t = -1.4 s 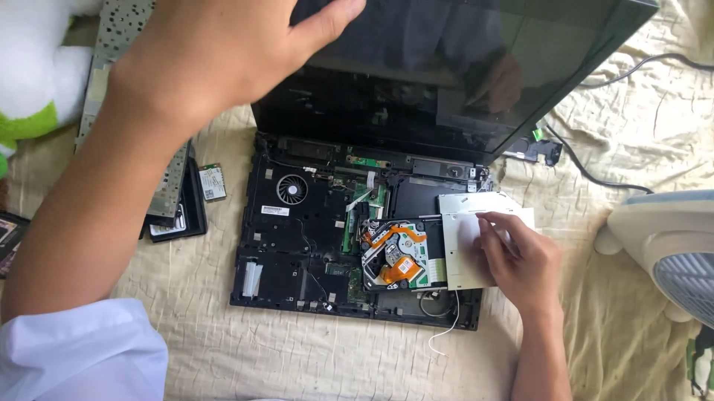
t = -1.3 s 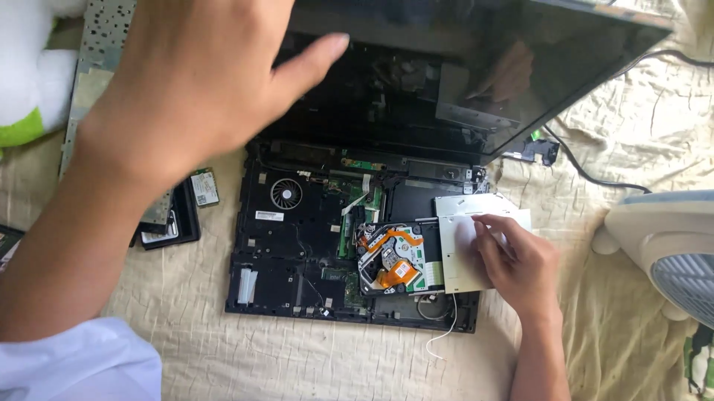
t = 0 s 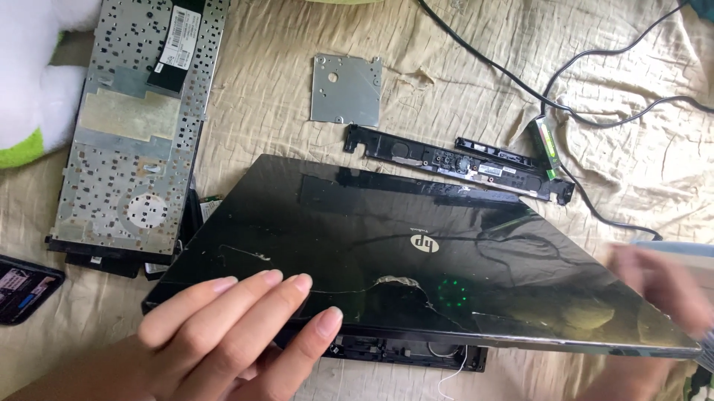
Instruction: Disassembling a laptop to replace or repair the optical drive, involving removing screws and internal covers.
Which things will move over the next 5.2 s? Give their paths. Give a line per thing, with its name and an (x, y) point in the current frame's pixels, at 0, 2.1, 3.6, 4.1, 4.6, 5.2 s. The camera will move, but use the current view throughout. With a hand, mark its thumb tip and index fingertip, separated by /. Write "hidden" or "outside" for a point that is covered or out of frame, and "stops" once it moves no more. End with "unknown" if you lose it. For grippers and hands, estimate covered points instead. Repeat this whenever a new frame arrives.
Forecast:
black HP laptop screen lid: (407, 256) (482, 238) hidden hidden (457, 150) (425, 162)
small perforated metal cover plate: (346, 90) (593, 394) (308, 400) outside outside (583, 302)
optical drive with silver casing and extended tray: (481, 340) (481, 340) (481, 340) (481, 340) (481, 340) (480, 315)
left hand: (327, 306)/(335, 314) (333, 239)/(346, 234) unknown
right hand: (654, 269)/(651, 261) (625, 372)/(627, 357) (338, 383)/(343, 384) (337, 383)/(342, 385) (339, 391)/(344, 394) (595, 306)/(607, 303)

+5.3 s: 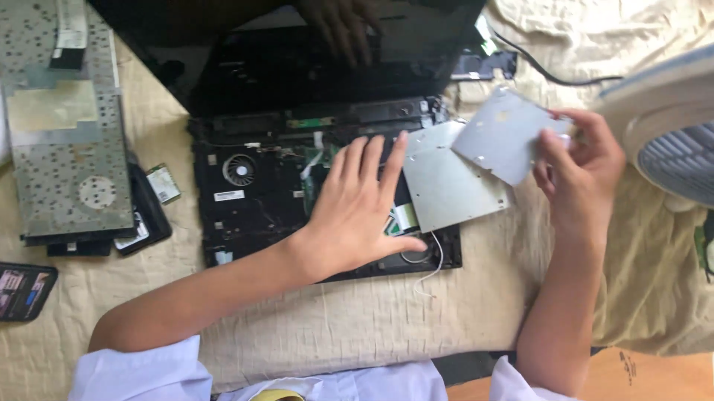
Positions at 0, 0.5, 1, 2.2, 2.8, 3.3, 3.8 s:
small perforated metal cover plate: (510, 135) (499, 155) (503, 165) (429, 149) (435, 194) (431, 225) (415, 184)
optical drive with silver casing and extended tray: (418, 186) (426, 184) (460, 187) (466, 179) stops
small white screwdriver: hidden (558, 150) (560, 163) (518, 198) (521, 195) (513, 198) hidden
left hand: (427, 242)/(399, 136) (372, 236)/(383, 159) (398, 226)/(411, 169) (399, 185)/(396, 171) (417, 227)/(420, 220) (405, 209)/(408, 154) (383, 170)/(390, 149)
right hand: (544, 136)/(558, 115) (530, 148)/(535, 119) (531, 162)/(540, 121) (481, 202)/(495, 159) (484, 197)/(502, 155) (469, 197)/(486, 166) (429, 224)/(451, 169)

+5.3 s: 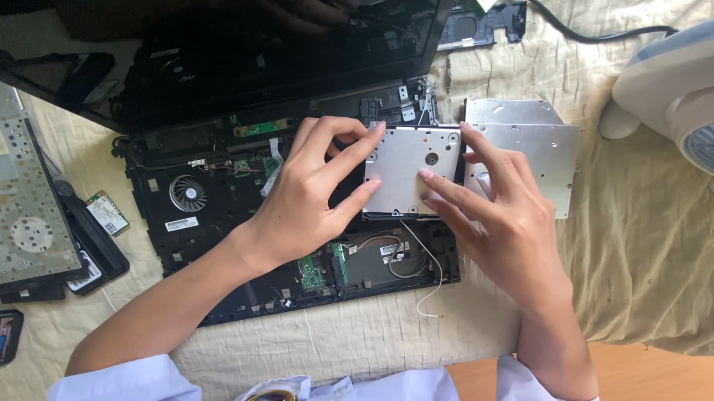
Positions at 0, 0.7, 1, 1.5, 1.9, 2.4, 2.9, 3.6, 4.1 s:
small white screwdriver: (485, 185) (482, 183) (479, 186) (475, 192) (471, 196) (470, 198) (468, 201) (466, 208) (467, 207)
left hand: (372, 180)/(384, 129) (368, 178)/(388, 130) (366, 172)/(383, 124) (377, 173)/(384, 131) (391, 201)/(406, 167) (401, 223)/(422, 173) (387, 205)/(420, 171) (390, 206)/(417, 171) (393, 204)/(417, 170)

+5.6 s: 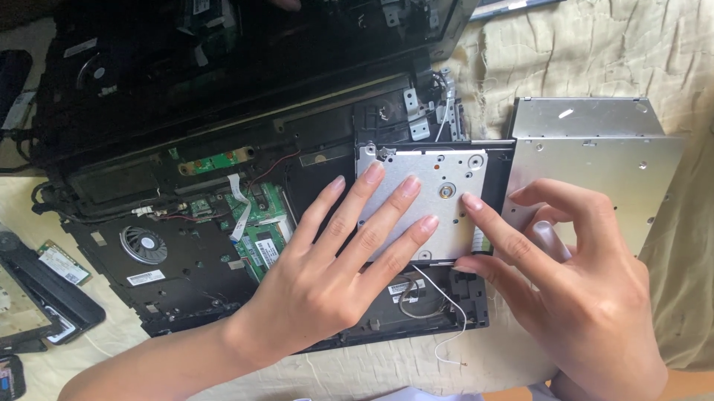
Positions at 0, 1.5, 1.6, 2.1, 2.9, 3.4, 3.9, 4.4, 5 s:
small perforated metal cover plate: (421, 204) (420, 201) (421, 201) (424, 202) (422, 193) (410, 196) (408, 207) (412, 201) (410, 194)
small white screwdriver: (548, 241) (543, 239) (544, 239) (550, 237) (546, 223) (611, 204) (550, 97) (495, 75) (421, 112)
left hand: (397, 254)/(431, 214) (399, 249)/(428, 208) (399, 250)/(427, 208) (412, 251)/(433, 209) (405, 256)/(431, 197) (392, 248)/(420, 202) (390, 265)/(415, 218) (387, 257)/(415, 207) (379, 250)/(412, 201)
right hand: (467, 251)/(469, 203) (471, 250)/(468, 206) (470, 250)/(469, 207) (473, 249)/(472, 206) (476, 239)/(471, 208) (550, 181)/(565, 182) (455, 116)/(478, 124) (445, 78)/(428, 92) (418, 123)/(398, 108)

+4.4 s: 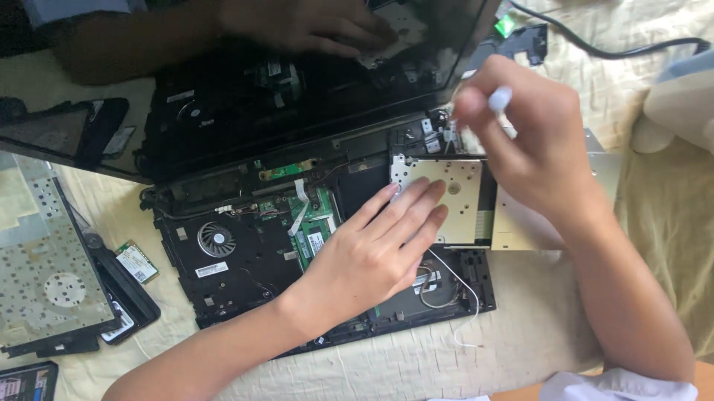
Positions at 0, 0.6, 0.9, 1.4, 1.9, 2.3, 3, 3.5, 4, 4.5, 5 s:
small white screwdriver: (496, 102) (440, 133) (435, 127) (487, 141) (489, 150) (615, 119) (537, 149) (534, 155) (516, 161) (511, 170) (500, 161)
right hand: (462, 105)/(452, 114) (437, 142)/(423, 130) (439, 144)/(423, 129) (494, 151)/(497, 139) (504, 164)/(508, 150) (580, 131)/(579, 115) (515, 135)/(531, 141) (495, 139)/(525, 148) (518, 164)/(512, 136) (507, 162)/(500, 133) (517, 148)/(514, 119)

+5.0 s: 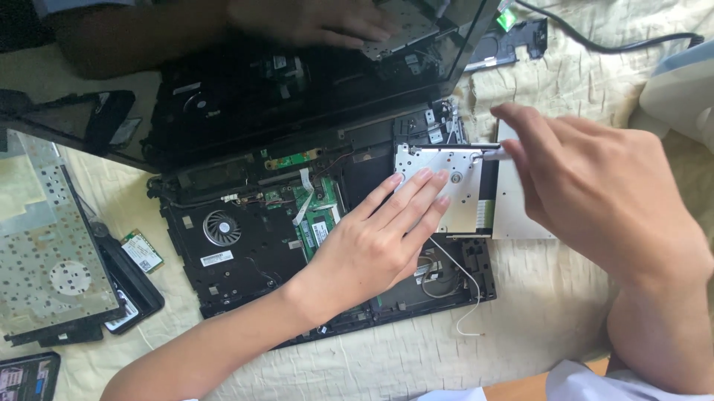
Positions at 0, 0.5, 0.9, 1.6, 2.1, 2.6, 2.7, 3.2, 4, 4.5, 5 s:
small white screwdriver: (499, 155) (505, 163) (504, 160) (496, 138) (483, 140) (501, 151) (492, 149) (498, 155) (499, 156) (499, 157) (500, 150)
right hand: (516, 141)/(512, 112) (511, 176)/(507, 141) (502, 158)/(512, 137) (493, 141)/(505, 115) (490, 150)/(503, 139) (504, 146)/(536, 139) (497, 140)/(536, 135) (510, 164)/(514, 149) (501, 149)/(510, 145) (510, 169)/(521, 158) (503, 145)/(514, 153)

